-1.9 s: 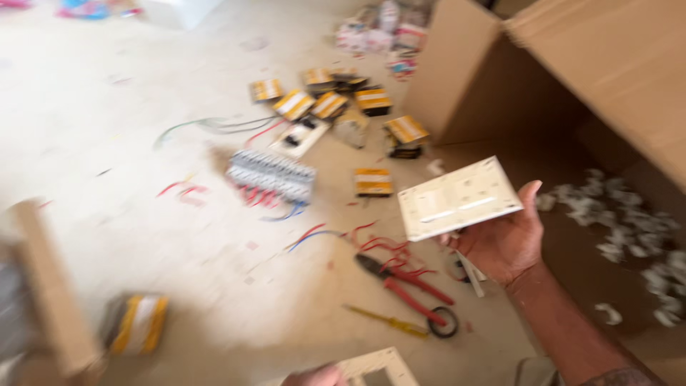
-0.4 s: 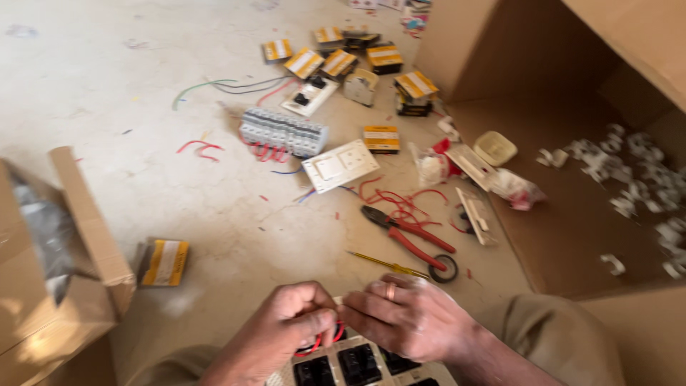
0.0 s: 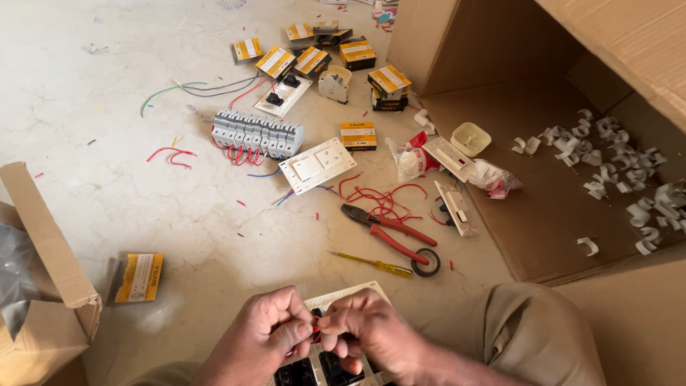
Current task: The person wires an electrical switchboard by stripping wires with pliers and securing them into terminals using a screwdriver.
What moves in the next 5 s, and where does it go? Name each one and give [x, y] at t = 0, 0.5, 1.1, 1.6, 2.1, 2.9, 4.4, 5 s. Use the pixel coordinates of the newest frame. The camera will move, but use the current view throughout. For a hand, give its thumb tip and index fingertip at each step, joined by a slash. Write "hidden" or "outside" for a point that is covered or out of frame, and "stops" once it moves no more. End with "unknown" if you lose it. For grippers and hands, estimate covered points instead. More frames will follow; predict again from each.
large white switchboard with black modules: [338, 359] [338, 359] [338, 359] [358, 349] [370, 334] [378, 335] [344, 328] [349, 332]
yellow screwdriver: [373, 264] [360, 260] [335, 262] [365, 240] [433, 286] [420, 303] [325, 344] [335, 346]
red jumper wire: [315, 329] [312, 328] [303, 306] [327, 314] [353, 284] [369, 271] [336, 283] [339, 285]
left hand: [309, 324]/[305, 330] [314, 316]/[313, 322] [300, 280]/[304, 296] [304, 244]/[295, 273] [309, 248]/[323, 262] [314, 246]/[328, 264] [310, 252]/[328, 267] [308, 253]/[328, 269]
right hand: [327, 320]/[329, 342] [377, 262]/[375, 255] [342, 274]/[343, 270] [366, 256]/[368, 243] [432, 294]/[425, 274] [419, 317]/[409, 294] [364, 378]/[379, 351] [362, 365]/[369, 344]

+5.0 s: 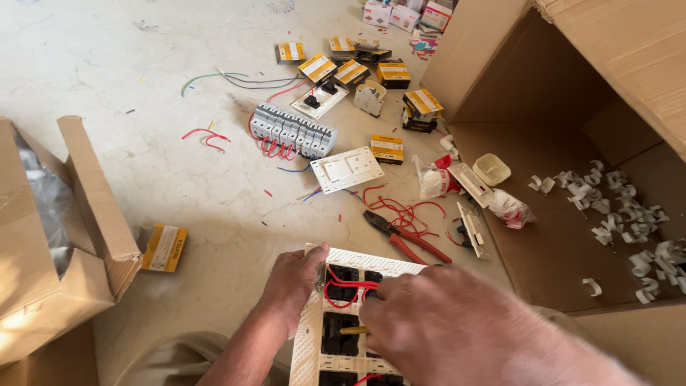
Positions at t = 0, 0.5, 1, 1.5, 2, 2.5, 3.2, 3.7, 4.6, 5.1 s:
large white switchboard with black modules: [354, 330] [383, 335] [387, 334] [378, 326] [384, 317] [388, 310] [395, 309] [399, 308] [400, 307] [392, 311]
yellow screwdriver: [360, 330] [403, 267] [329, 281] [343, 242] [342, 253] [341, 250] [337, 254] [342, 257] [389, 261] [461, 267]
red jumper wire: [348, 283] [362, 279] [323, 271] [337, 240] [333, 252] [336, 252] [325, 245] [331, 248] [347, 245] [338, 251]
left hand: [323, 247]/[339, 266] [329, 245]/[340, 258] [335, 243]/[337, 266] [325, 239]/[345, 224] [313, 238]/[345, 225] [312, 236]/[333, 219] [340, 243]/[363, 246] [342, 240]/[366, 238] [354, 235]/[369, 222] [342, 239]/[351, 217]
right hand: [384, 352]/[391, 334] [387, 292]/[397, 274] [327, 318]/[333, 315] [342, 274]/[339, 268] [345, 281]/[343, 272] [345, 280]/[340, 273] [342, 276]/[342, 267] [350, 283]/[344, 268] [382, 285]/[377, 259] [463, 281]/[465, 263]

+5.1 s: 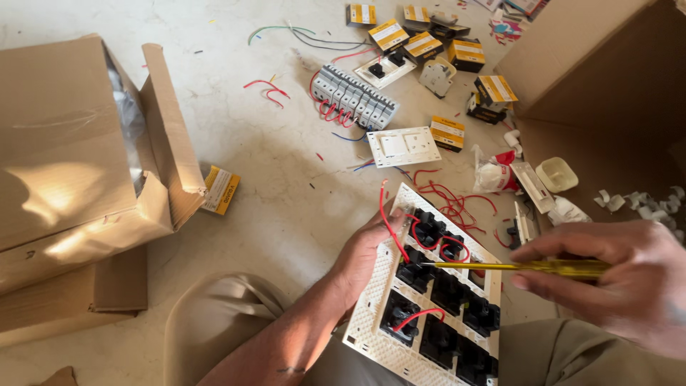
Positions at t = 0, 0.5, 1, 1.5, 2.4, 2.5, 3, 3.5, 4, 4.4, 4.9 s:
yellow screwdriver: [520, 267] [505, 263] [495, 260] [490, 260] [481, 261] [483, 263] [479, 259] [482, 265] [478, 264] [470, 270] [464, 268]
right hand: [521, 281]/[524, 263] [495, 276]/[489, 255] [484, 272]/[500, 249] [484, 279]/[491, 253] [498, 285]/[504, 264] [488, 286]/[485, 258] [493, 281]/[509, 262] [495, 281]/[499, 251] [493, 299]/[498, 270] [507, 295]/[499, 268] [539, 304]/[492, 261]

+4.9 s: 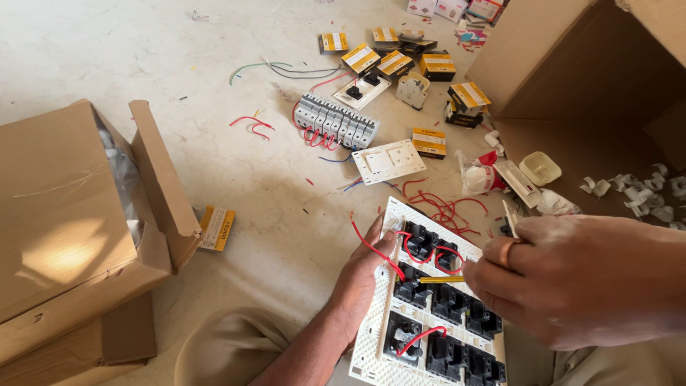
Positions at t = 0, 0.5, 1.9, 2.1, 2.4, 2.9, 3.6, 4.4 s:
large white switchboard with black modules: [438, 302] [440, 301] [443, 305] [440, 307] [443, 307] [432, 344] [430, 346] [456, 322]
yellow screwdriver: [456, 279] [468, 280] [465, 293] [458, 293] [452, 283] [448, 183] [403, 255] [403, 255]
red jumper wire: [373, 249] [369, 254] [369, 261] [365, 266] [364, 263] [345, 377] [349, 374] [373, 346]
left hand: [390, 234]/[389, 212] [389, 235]/[397, 208] [399, 247]/[398, 211] [396, 259]/[387, 218] [396, 260]/[388, 216] [355, 327]/[331, 275] [347, 351]/[335, 297] [400, 310]/[402, 314]
right hand: [532, 304]/[483, 268] [504, 300]/[487, 275] [541, 337]/[489, 280] [494, 314]/[513, 305] [487, 301]/[480, 291] [454, 191]/[456, 188] [385, 273]/[416, 287] [405, 289]/[392, 279]

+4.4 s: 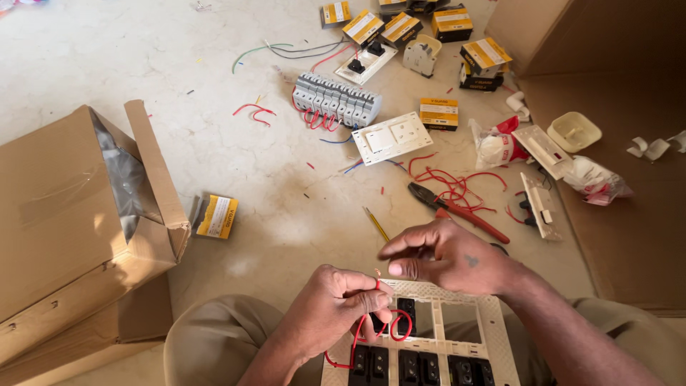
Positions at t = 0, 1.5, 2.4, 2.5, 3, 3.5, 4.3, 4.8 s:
red jumper wire: [358, 330] [422, 328] [409, 326] [408, 326] [382, 328] [395, 305] [393, 312] [400, 322]
short red wire piece: [417, 159] [417, 159] [409, 172] [406, 203] [357, 270] [343, 286] [396, 311] [403, 321]
left hand: [386, 295]/[392, 299] [413, 334]/[413, 340] unknown
right hand: [393, 274]/[384, 263] [408, 180]/[415, 177] [443, 193]/[446, 182] [440, 211]/[438, 198] [411, 286]/[411, 277] [416, 321]/[404, 304] [423, 318]/[407, 300] [436, 336]/[413, 311]

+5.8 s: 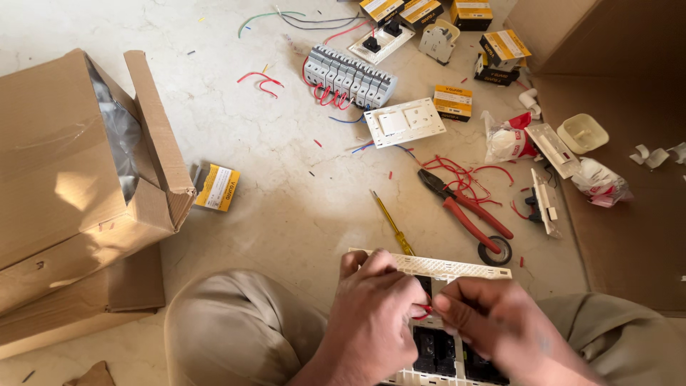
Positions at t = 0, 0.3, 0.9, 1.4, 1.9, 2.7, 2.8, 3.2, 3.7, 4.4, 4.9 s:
red jumper wire: [423, 309] [422, 310] [437, 317] [432, 317] [428, 310] [428, 305] [423, 301] [424, 304] [407, 283] [407, 284] [401, 270]
short red wire piece: [428, 308] [427, 310] [432, 314] [436, 317] [432, 308] [432, 303] [429, 300] [428, 302] [413, 279] [411, 283] [407, 267]
left hand: [405, 311]/[412, 309] [407, 312]/[413, 314] [428, 319]/[422, 322] [418, 321]/[411, 324] [412, 318]/[414, 316] [408, 309]/[415, 306] [404, 308]/[415, 303] [406, 307]/[413, 305] [406, 287]/[411, 282] [403, 288]/[405, 286] [398, 271]/[399, 271]
right hand: [449, 306]/[457, 318] [480, 333]/[447, 287] [457, 323]/[458, 328] [456, 336]/[450, 312] [455, 330]/[456, 296] [446, 319]/[452, 301] [448, 321]/[453, 288] [451, 319]/[441, 294] [440, 262]/[434, 261] [439, 300]/[419, 280] [434, 264]/[430, 265]

